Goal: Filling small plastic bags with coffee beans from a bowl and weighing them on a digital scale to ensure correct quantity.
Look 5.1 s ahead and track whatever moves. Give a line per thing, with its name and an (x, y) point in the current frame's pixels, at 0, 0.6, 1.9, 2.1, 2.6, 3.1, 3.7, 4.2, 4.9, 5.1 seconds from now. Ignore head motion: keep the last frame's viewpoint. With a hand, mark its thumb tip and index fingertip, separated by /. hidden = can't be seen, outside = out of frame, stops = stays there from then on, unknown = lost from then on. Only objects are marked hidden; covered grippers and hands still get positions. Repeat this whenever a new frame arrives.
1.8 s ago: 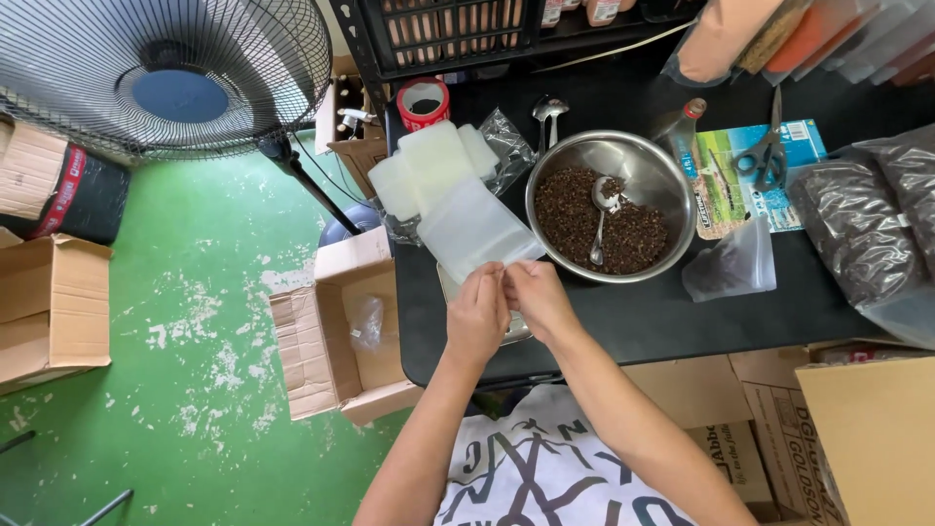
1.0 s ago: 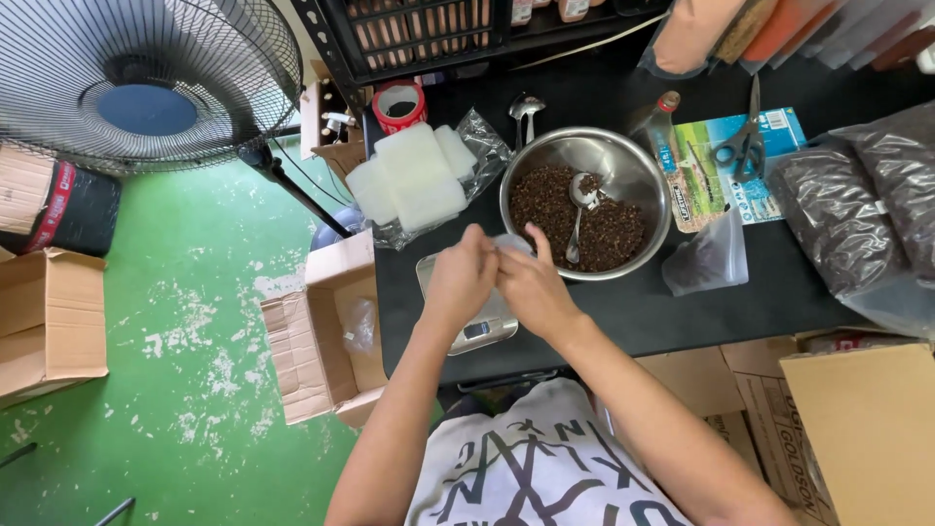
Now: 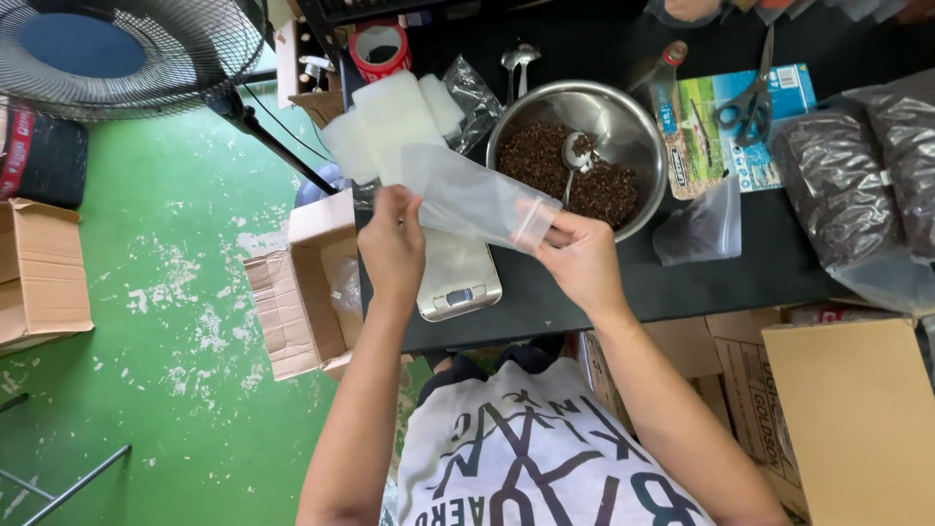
small translucent zip pouch: (475, 199) (495, 199) (516, 254) (508, 249) (486, 195) (508, 177) (500, 227) (494, 191) (511, 231) (507, 232)
long metal spoon: (571, 172) (571, 172) (597, 151) (599, 157) (615, 130) (594, 110) (598, 166) (635, 140) (613, 150) (582, 172)
left hand: (416, 200)/(407, 197) (440, 195)/(412, 188) (508, 193)/(515, 203) (525, 201)/(507, 201) (534, 216)/(500, 150) (555, 190)/(503, 129) (549, 224)/(496, 178) (544, 213)/(515, 146) (555, 228)/(497, 185) (551, 230)/(495, 185)
right hand: (512, 239)/(519, 203) (539, 230)/(550, 194) (637, 137)/(641, 133) (637, 135)/(639, 130) (681, 89)/(687, 82) (652, 73)/(636, 66) (635, 144)/(631, 147) (721, 103)/(711, 103) (665, 127)/(659, 126) (622, 155)/(615, 156)

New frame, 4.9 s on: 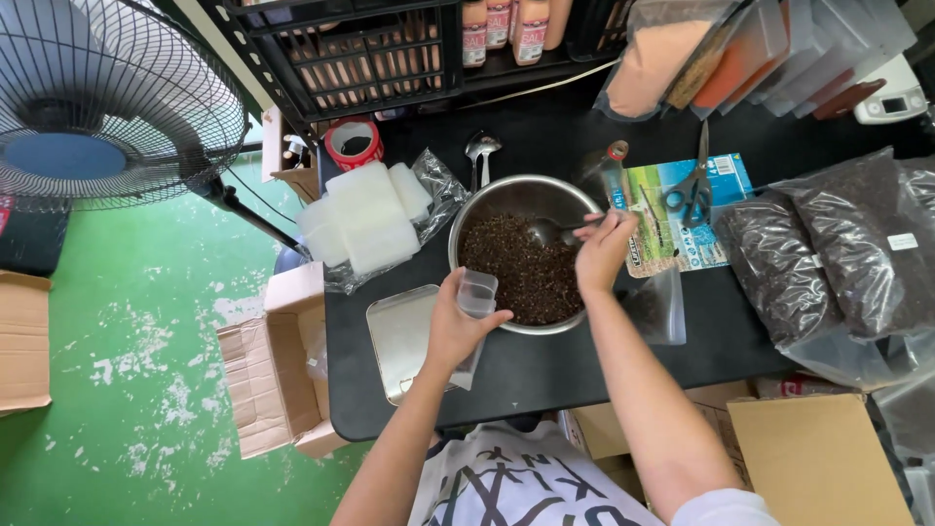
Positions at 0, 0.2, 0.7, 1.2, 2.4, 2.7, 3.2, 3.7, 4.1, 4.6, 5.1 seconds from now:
small translucent zip pouch: (473, 314) (469, 315) (460, 278) (470, 266) (458, 270) (471, 264) (408, 321) (403, 331) (403, 331) (407, 329) (457, 308)
long metal spoon: (570, 232) (545, 250) (577, 227) (539, 228) (581, 224) (525, 238) (542, 243) (527, 263) (541, 254) (500, 300) (510, 320)
left hand: (514, 313)/(460, 269) (510, 314)/(458, 269) (498, 297)/(461, 239) (516, 287)/(474, 227) (502, 287)/(466, 231) (514, 284)/(477, 225) (447, 326)/(384, 288) (436, 365)/(339, 320) (442, 366)/(348, 316) (452, 342)/(370, 295) (482, 335)/(449, 268)
right hand: (614, 214)/(609, 212) (579, 236)/(574, 236) (648, 203)/(644, 200) (579, 205)/(569, 201) (658, 198)/(651, 195) (558, 219)/(548, 214) (597, 243)/(590, 229) (539, 266)/(531, 262) (558, 276)/(547, 267) (583, 317)/(574, 308) (565, 323)/(554, 320)

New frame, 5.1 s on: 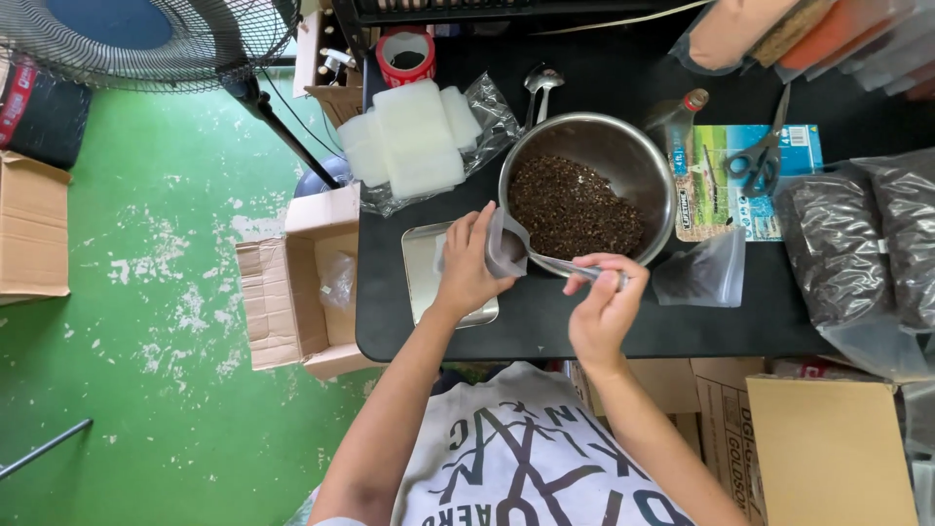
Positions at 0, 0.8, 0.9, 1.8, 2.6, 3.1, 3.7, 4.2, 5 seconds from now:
small translucent zip pouch: (494, 247) (440, 259) (441, 260) (441, 267) (490, 339) (497, 302) (572, 302) (669, 286) (669, 274)
long metal spoon: (555, 263) (611, 226) (605, 228) (573, 236) stops
left hand: (515, 278)/(492, 204) (483, 291)/(403, 220) (480, 293)/(398, 224) (486, 295)/(392, 251) (496, 297)/(510, 305) (496, 251)/(504, 264) (573, 247)/(577, 262) (679, 256)/(676, 235) (419, 190)/(416, 171)
right hand: (616, 272)/(604, 268) (657, 258)/(647, 253) (639, 261)/(628, 257) (582, 273)/(577, 264) (486, 276)/(491, 288) (519, 265)/(516, 278) (628, 307)/(622, 326) (669, 313)/(662, 329) (524, 302)/(523, 289)

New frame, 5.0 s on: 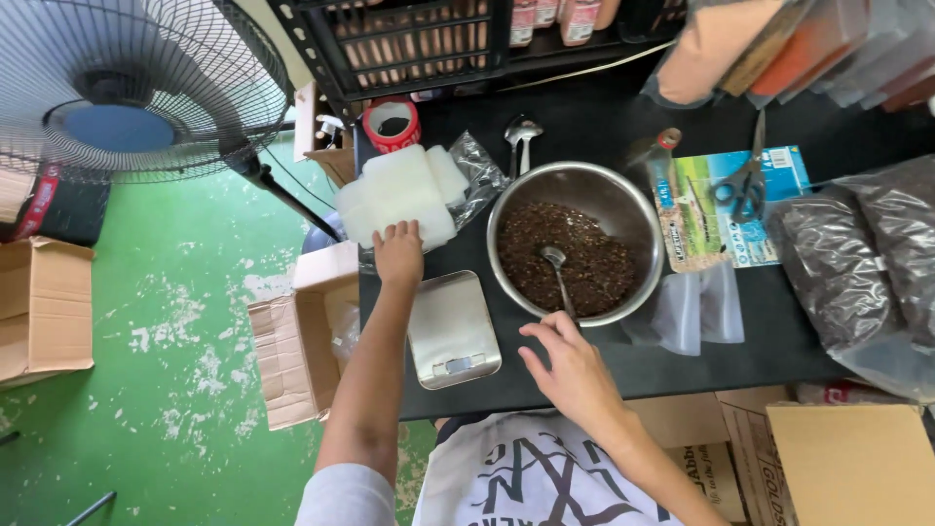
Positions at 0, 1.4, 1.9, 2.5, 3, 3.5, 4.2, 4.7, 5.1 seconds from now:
small translucent zip pouch: (409, 200) (493, 241) (475, 246) (472, 236) (484, 259) (482, 265) (436, 320) (511, 378) (515, 348)
long metal spoon: (561, 282) (561, 282) (561, 282) (561, 282) (561, 282) (561, 282) (561, 282) (591, 239) (626, 232)
left hand: (418, 241)/(414, 223) (490, 290)/(493, 279) (474, 286)/(479, 293) (487, 286)/(481, 289) (436, 260)/(422, 251) (422, 254)/(418, 256) (496, 334)/(500, 265) (535, 317)/(534, 290) (542, 286)/(521, 253)
right hand: (524, 350)/(523, 337) (495, 271)/(485, 275) (483, 279)/(477, 285) (490, 288)/(493, 289) (524, 280)/(532, 237) (509, 289)/(517, 258) (499, 315)/(506, 301) (638, 245)/(621, 242) (662, 215)/(650, 223)

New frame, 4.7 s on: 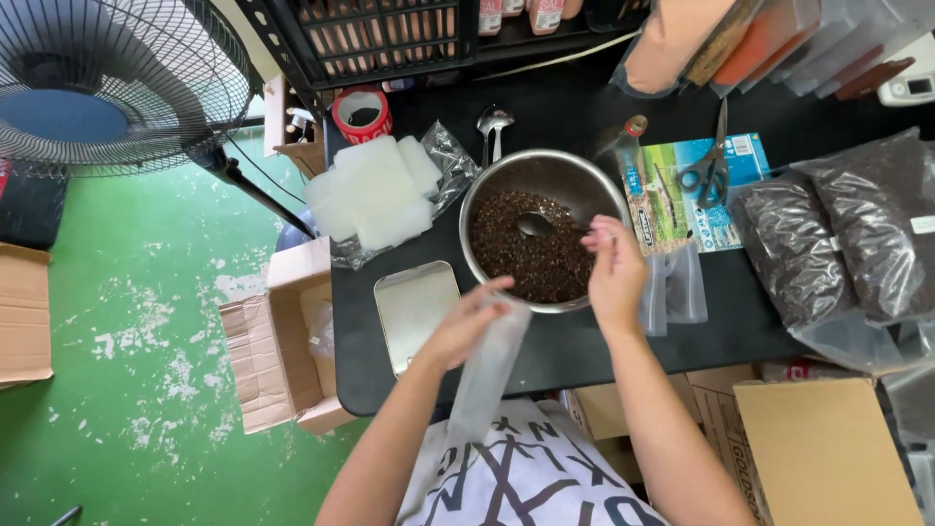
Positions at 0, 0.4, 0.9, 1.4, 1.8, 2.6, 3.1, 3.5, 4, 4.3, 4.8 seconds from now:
small translucent zip pouch: (488, 368) (492, 338) (456, 260) (481, 221) (488, 219) (461, 258) (478, 228) (479, 227) (465, 271) (466, 241) (468, 233)
long metal spoon: (562, 226) (601, 206) (601, 212) (632, 201) (622, 187) (576, 224) (622, 205) (604, 189) (565, 222) (592, 214) (603, 197)
left hand: (510, 306)/(510, 280) (516, 275)/(496, 244) (492, 251)/(448, 190) (513, 258)/(506, 167) (535, 255)/(518, 157) (499, 256)/(443, 190) (512, 253)/(492, 167) (515, 245)/(480, 162) (494, 259)/(443, 199) (493, 247)/(450, 175) (518, 244)/(500, 160)
right hand: (609, 232)/(592, 229) (633, 203)/(621, 212) (651, 217)/(640, 216) (687, 200)/(674, 199) (615, 170)/(600, 178) (618, 217)/(609, 215) (681, 188)/(670, 185) (635, 171)/(611, 173) (605, 214)/(595, 215) (648, 200)/(638, 201) (643, 175)/(630, 175)

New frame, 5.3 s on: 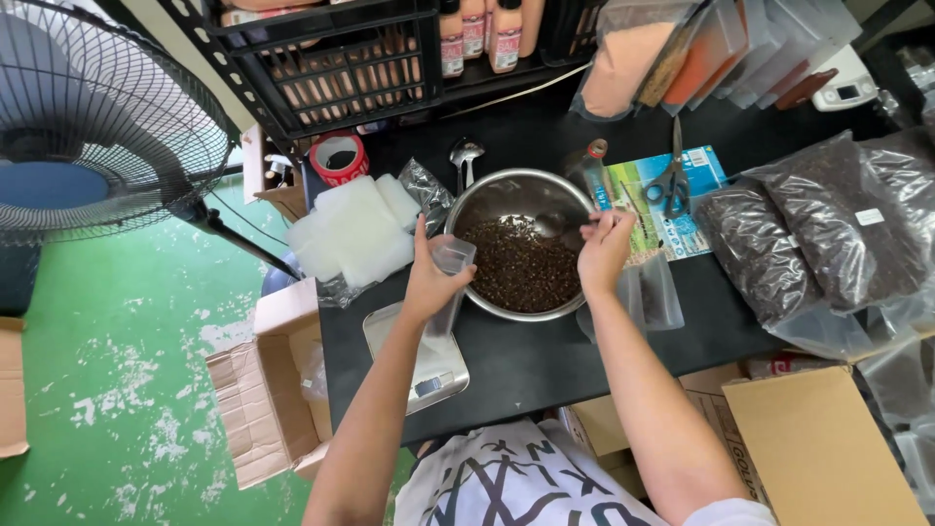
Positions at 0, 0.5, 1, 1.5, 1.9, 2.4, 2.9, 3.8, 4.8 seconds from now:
small translucent zip pouch: (449, 275) (452, 270) (446, 261) (433, 273) (398, 330) (401, 336) (401, 336) (459, 314) (398, 333)
long metal spoon: (574, 224) (564, 244) (567, 217) (518, 217) (561, 253) (565, 265) (545, 270) (530, 331) (555, 287)
left hand: (477, 269)/(419, 216) (479, 267)/(423, 208) (503, 269)/(475, 190) (459, 271)/(391, 219) (436, 336)/(339, 294) (436, 373)/(327, 325) (446, 356)/(355, 304) (479, 347)/(455, 274) (437, 360)/(364, 296)
right hand: (613, 212)/(602, 217) (613, 227)/(605, 229) (631, 189)/(623, 190) (582, 205)/(567, 209) (599, 242)/(593, 241) (624, 267)/(608, 266) (607, 285)/(588, 287) (593, 345)/(572, 351) (595, 319)/(583, 321)

